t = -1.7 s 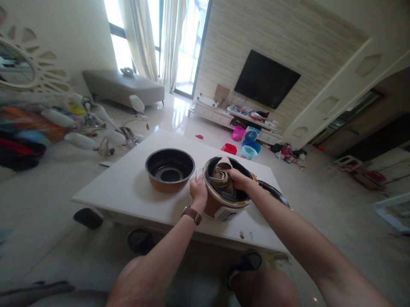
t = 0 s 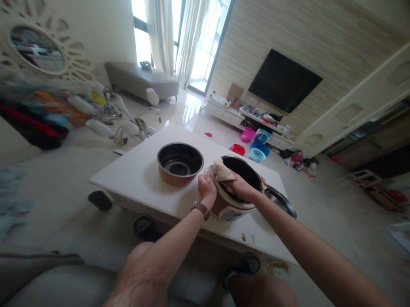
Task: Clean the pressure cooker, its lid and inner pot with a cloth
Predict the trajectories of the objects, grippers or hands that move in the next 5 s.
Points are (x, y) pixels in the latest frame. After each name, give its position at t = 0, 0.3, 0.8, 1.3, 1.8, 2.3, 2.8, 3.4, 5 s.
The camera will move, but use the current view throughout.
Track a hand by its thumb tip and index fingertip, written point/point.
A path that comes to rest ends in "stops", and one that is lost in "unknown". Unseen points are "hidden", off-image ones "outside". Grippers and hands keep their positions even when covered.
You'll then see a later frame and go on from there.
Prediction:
beige patterned cloth: (223, 173) (222, 170) (248, 173) (230, 160) (241, 158) (254, 155) (250, 184) (230, 171) (236, 183)
right hand: (220, 180)/(217, 171) (219, 177)/(216, 171) (258, 175)/(253, 169) (229, 167)/(226, 156) unknown

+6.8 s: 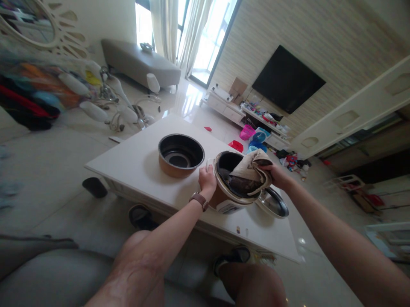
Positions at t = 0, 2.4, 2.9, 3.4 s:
beige patterned cloth: (250, 173) hidden (225, 173) (230, 171)

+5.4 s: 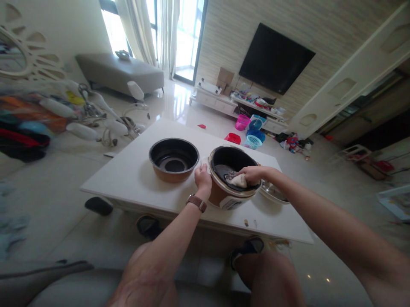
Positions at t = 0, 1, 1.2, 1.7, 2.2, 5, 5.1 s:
beige patterned cloth: (237, 180) (240, 181) (236, 170) (234, 168) (238, 149) (285, 228) (280, 218)
right hand: (244, 186)/(235, 184) (243, 184)/(239, 182) (244, 166)/(237, 165) (243, 174)/(238, 171) (246, 150)/(244, 148) (297, 223)/(296, 219) (292, 223)/(292, 220)

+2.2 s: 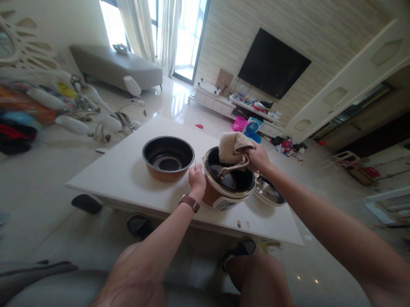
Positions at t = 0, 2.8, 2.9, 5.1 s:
beige patterned cloth: (234, 149) (276, 230) (273, 220) (279, 217)
right hand: (242, 151)/(240, 149) (288, 225)/(287, 221) (283, 225)/(283, 222) (253, 188)/(249, 186)

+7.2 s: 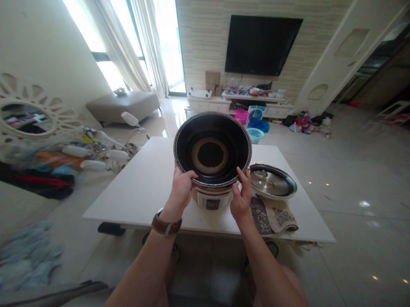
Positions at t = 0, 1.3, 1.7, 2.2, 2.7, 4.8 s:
black-lined inner pot: (212, 150) (214, 157) (214, 162) (215, 166) (214, 166) (210, 169)
left hand: (197, 176)/(188, 155) (197, 174)/(185, 154) (200, 175)/(186, 158) (201, 177)/(186, 162) (196, 175)/(185, 160) (213, 191)/(210, 184)
right hand: (234, 184)/(235, 169) (228, 182)/(233, 171) stops

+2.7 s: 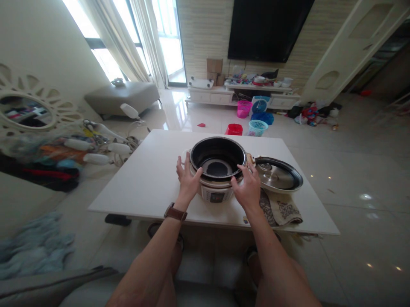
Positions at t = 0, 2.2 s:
left hand: (200, 168)/(187, 153) (218, 185)/(216, 177)

